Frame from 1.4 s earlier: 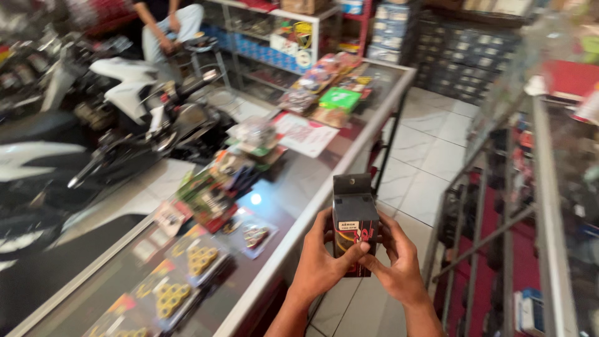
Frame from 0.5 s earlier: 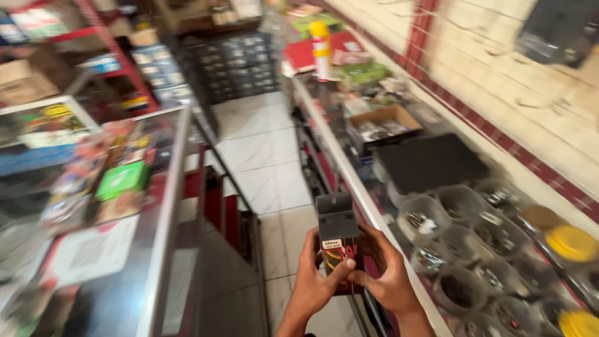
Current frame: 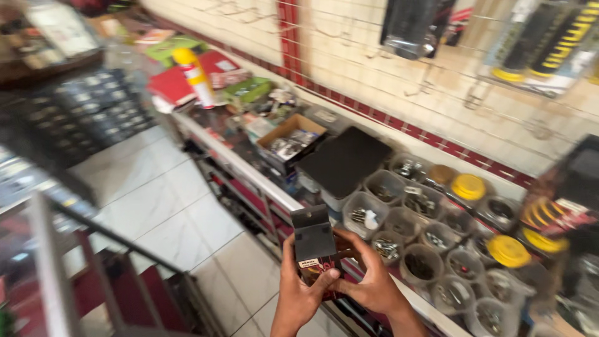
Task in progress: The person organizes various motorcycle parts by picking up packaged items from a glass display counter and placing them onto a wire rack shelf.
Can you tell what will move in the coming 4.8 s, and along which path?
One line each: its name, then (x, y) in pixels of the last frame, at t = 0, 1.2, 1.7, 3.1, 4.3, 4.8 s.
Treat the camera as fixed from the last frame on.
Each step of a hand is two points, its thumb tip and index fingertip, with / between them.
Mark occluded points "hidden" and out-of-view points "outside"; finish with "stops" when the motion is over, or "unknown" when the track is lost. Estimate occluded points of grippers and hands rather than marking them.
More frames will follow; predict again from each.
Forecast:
black product box with red and yellow print: (315, 251) (541, 255) (580, 190) (539, 147) (547, 143) (551, 149)
left hand: (338, 268)/(310, 234) (562, 278)/(557, 212) (598, 205)/outside (544, 162)/(553, 104) (528, 163)/(549, 118) (502, 196)/(516, 152)
right hand: (326, 283)/(330, 231) (513, 278)/(560, 222) (551, 219)/outside (532, 164)/(582, 133) (522, 175)/(582, 142) (504, 218)/(545, 178)

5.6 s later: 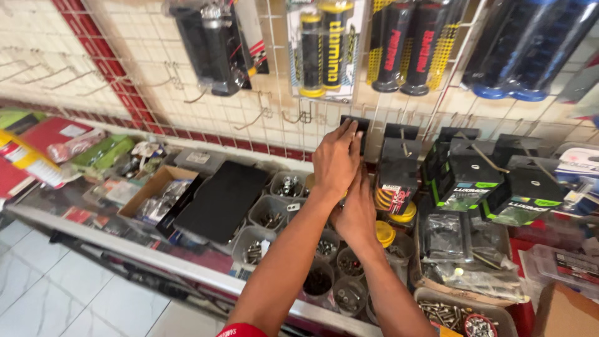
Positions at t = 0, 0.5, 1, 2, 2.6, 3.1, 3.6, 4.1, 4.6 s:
black product box with red and yellow print: (356, 145) (361, 142) (354, 141) (355, 148) (353, 120) stops
left hand: (359, 134)/(356, 121) (358, 124)/(357, 117) (361, 132)/(355, 120) (361, 171)/(333, 144) (285, 254)/(263, 225) outside outside unknown
right hand: (326, 200)/(361, 158) (328, 202)/(361, 162) (382, 202)/(400, 174) (351, 232)/(366, 197) (304, 263)/(297, 230) outside outside unknown

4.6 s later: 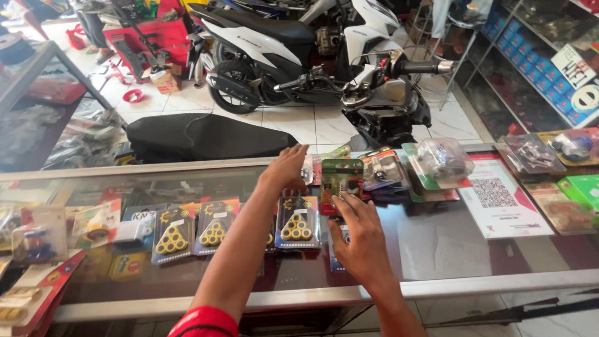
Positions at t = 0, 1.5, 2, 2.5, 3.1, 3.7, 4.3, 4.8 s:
small clear bulb blister pack: (306, 170) (371, 264) (393, 326) outside outside hidden hidden hidden
left hand: (304, 193)/(306, 144) (369, 255)/(372, 232) (397, 303)/(400, 302) outside outside unknown
right hand: (331, 222)/(335, 197) (385, 258)/(380, 246) (409, 330)/(406, 314) outside outside unknown

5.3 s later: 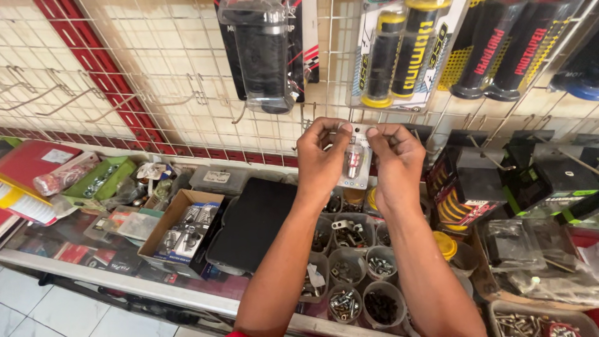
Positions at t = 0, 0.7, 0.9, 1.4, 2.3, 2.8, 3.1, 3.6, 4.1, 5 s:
small clear bulb blister pack: (355, 157) (355, 140) (359, 138) (359, 135) (358, 136) (358, 136) (358, 136) hidden hidden hidden
left hand: (349, 127)/(348, 129) (346, 127)/(342, 125) (349, 123)/(344, 121) (350, 126)/(342, 120) (343, 163)/(335, 147) (345, 232)/(340, 207) (341, 282)/(334, 254) outside outside unknown
right hand: (371, 131)/(370, 132) (361, 149)/(369, 126) (357, 149)/(377, 121) (357, 163)/(362, 130) (351, 199)/(356, 160) (356, 256)/(353, 216) (355, 288)/(343, 248) outside outside unknown

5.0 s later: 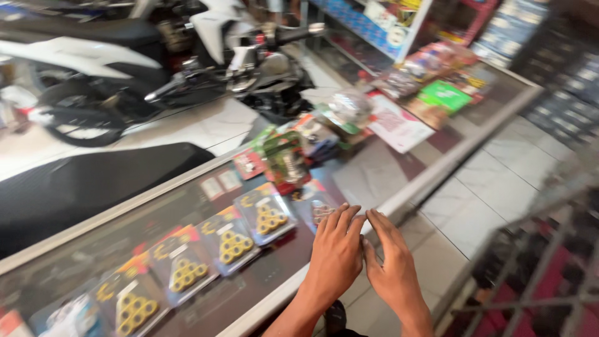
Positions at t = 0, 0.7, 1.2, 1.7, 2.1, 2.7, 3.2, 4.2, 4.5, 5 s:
small red bulb blister pack: (249, 164) (249, 164) (258, 126) (246, 126) (238, 123) (246, 110) (300, 149) (477, 200) (534, 216) outside
left hand: (356, 242)/(362, 214) (268, 149)/(260, 136) (264, 149)/(244, 114) (249, 146)/(236, 125) (243, 141)/(223, 122) (234, 124)/(225, 105) (280, 149)/(281, 133) (468, 195)/(465, 196) (523, 209)/(521, 211) outside
right hand: (367, 241)/(371, 211) (283, 148)/(274, 125) (266, 128)/(254, 112) (253, 131)/(243, 116) (247, 132)/(235, 117) (249, 110)/(238, 95) (295, 144)/(290, 138) (477, 209)/(478, 205) (531, 227)/(532, 223) outside

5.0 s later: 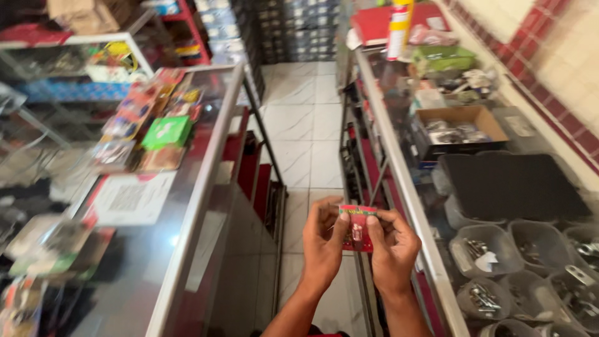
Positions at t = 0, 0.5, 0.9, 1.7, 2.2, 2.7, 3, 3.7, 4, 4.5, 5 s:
small red bulb blister pack: (357, 228) (443, 235) (488, 233) outside outside outside outside outside outside stops
left hand: (345, 213)/(343, 201) (439, 213)/(434, 219) (510, 220)/(505, 223) outside outside outside outside outside outside outside outside
right hand: (372, 218)/(369, 214) (461, 237)/(457, 236) (505, 241)/(502, 239) outside outside outside outside outside outside outside outside

